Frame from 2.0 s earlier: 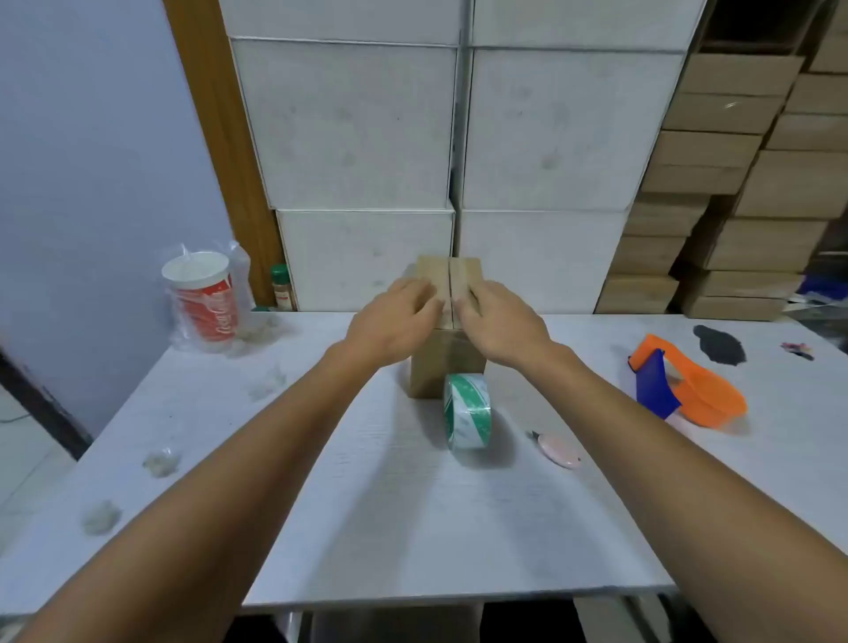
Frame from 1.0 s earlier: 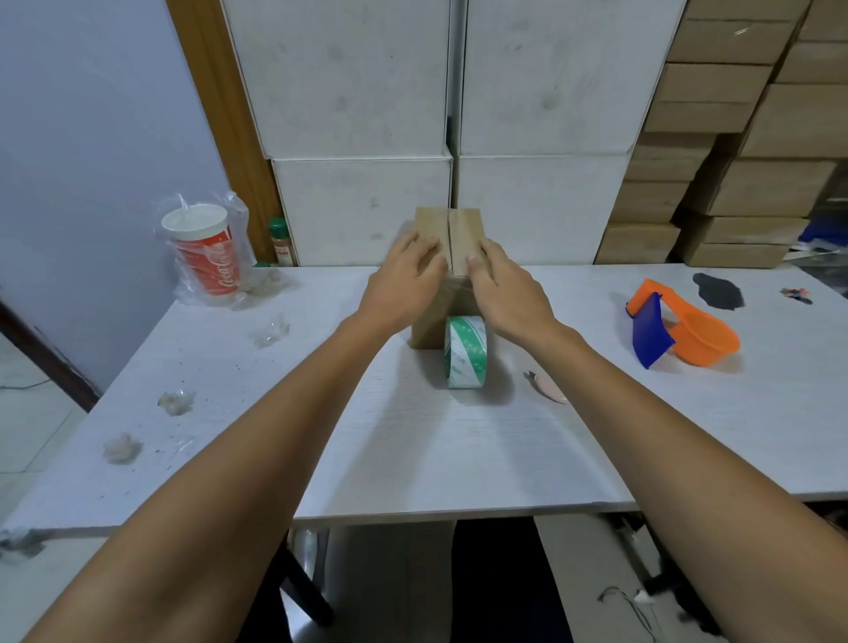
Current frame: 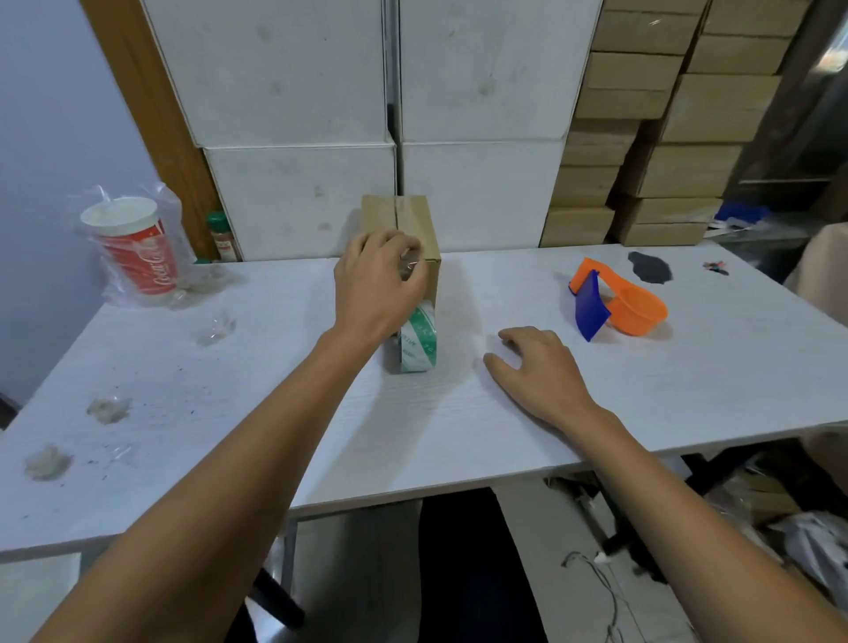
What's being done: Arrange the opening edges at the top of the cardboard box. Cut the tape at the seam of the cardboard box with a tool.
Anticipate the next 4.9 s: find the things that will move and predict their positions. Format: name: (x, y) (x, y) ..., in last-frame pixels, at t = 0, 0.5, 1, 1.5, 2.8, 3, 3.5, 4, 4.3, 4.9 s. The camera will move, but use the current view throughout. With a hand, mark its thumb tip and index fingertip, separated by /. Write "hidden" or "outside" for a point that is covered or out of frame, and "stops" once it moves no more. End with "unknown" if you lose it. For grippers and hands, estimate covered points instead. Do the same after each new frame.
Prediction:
green and white tape roll: (417, 339) (417, 339) (422, 340) (422, 342) (425, 354) stops
small pink cutter: (506, 362) (512, 360) (453, 272) (434, 287) (448, 250) (437, 263) (417, 274) (413, 274) (404, 274) (406, 274)
left hand: (419, 260)/(416, 249) (402, 256)/(401, 241) (409, 295)/(408, 308) (405, 299)/(400, 305) (408, 300)/(421, 300) (403, 294)/(417, 294) (401, 286)/(420, 296) (402, 286)/(418, 299) (399, 287)/(415, 307) (397, 291)/(414, 304)
right hand: (488, 355)/(501, 337) (497, 362)/(504, 357) (466, 267)/(448, 292) (445, 258)/(423, 295) (430, 248)/(436, 255) (433, 260)/(432, 266) (412, 276)/(414, 285) (409, 274)/(412, 284) (403, 273)/(407, 285) (409, 277)/(416, 287)

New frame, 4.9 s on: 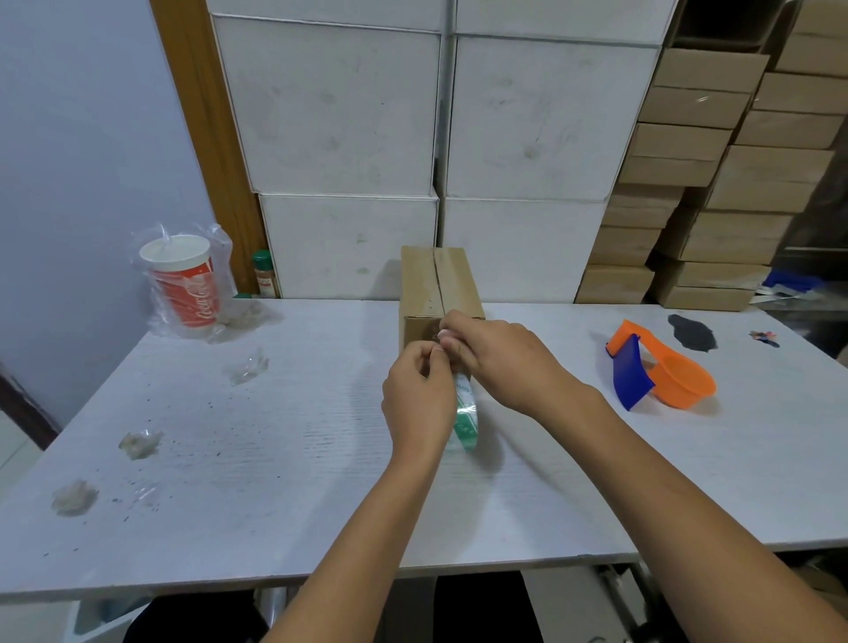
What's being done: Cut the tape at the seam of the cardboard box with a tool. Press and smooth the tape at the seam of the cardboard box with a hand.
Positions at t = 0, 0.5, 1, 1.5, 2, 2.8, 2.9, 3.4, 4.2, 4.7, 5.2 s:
green and white tape roll: (464, 412) (465, 411) (464, 412) (464, 417) (463, 418) (448, 428) (447, 428) (439, 434) stops
small pink cutter: (447, 335) (455, 340) (466, 345) (503, 399) (498, 405) stops
left hand: (433, 347)/(450, 361) (434, 345)/(452, 356) (435, 346)/(451, 354) (445, 358)/(451, 355) (454, 365)/(441, 343) (445, 364)/(433, 352) (438, 362)/(432, 353) (428, 357)/(432, 351) (433, 328)/(436, 308) (425, 331)/(428, 309) (429, 323)/(425, 285)
right hand: (447, 335)/(453, 345) (456, 339)/(461, 345) (466, 345)/(470, 353) (500, 403)/(495, 398) (501, 349)/(498, 318) (456, 321)/(446, 300) (455, 324)/(445, 304) (450, 331)/(445, 306) (454, 326)/(445, 303) (451, 325)/(446, 301) (473, 325)/(472, 302)

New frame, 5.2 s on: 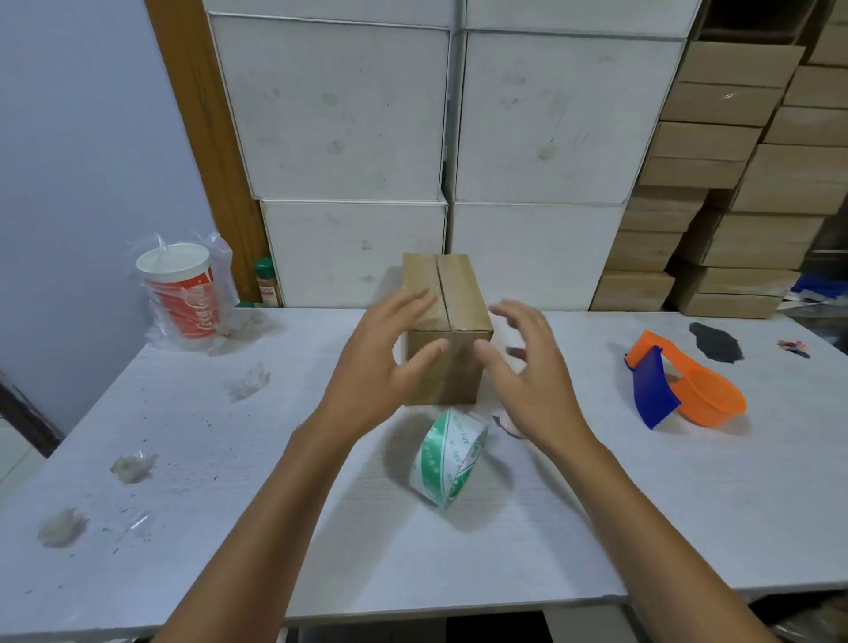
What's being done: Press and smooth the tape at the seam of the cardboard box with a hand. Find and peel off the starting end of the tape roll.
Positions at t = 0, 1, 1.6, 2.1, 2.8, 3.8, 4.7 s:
green and white tape roll: (448, 457) (442, 460) (450, 465) (463, 470) (454, 468) (450, 480) (450, 482)
left hand: (438, 339)/(433, 298) (478, 467)/(437, 392) (482, 467)/(454, 392) unknown
right hand: (485, 341)/(483, 315) (451, 428)/(438, 412) (440, 416)/(431, 411) (455, 410)/(450, 428) (460, 411)/(447, 425) (465, 432)/(457, 436) (461, 436)/(455, 440)

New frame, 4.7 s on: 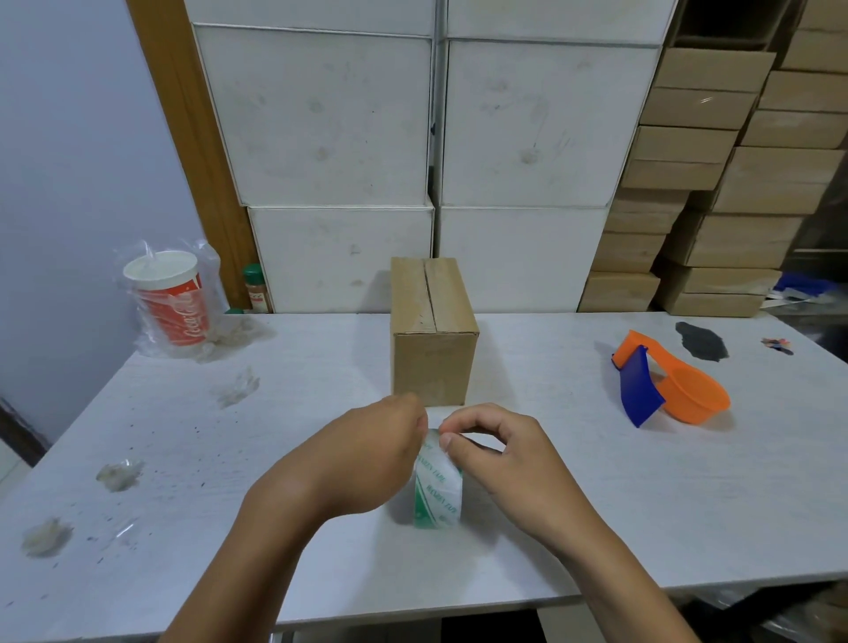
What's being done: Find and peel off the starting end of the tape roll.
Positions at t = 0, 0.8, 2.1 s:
green and white tape roll: (437, 483) (438, 485) (438, 459)
left hand: (414, 428)/(409, 445) (426, 422)/(430, 441) (370, 447)/(392, 434)
right hand: (447, 436)/(441, 440) (441, 434)/(435, 438) (400, 480)/(434, 394)

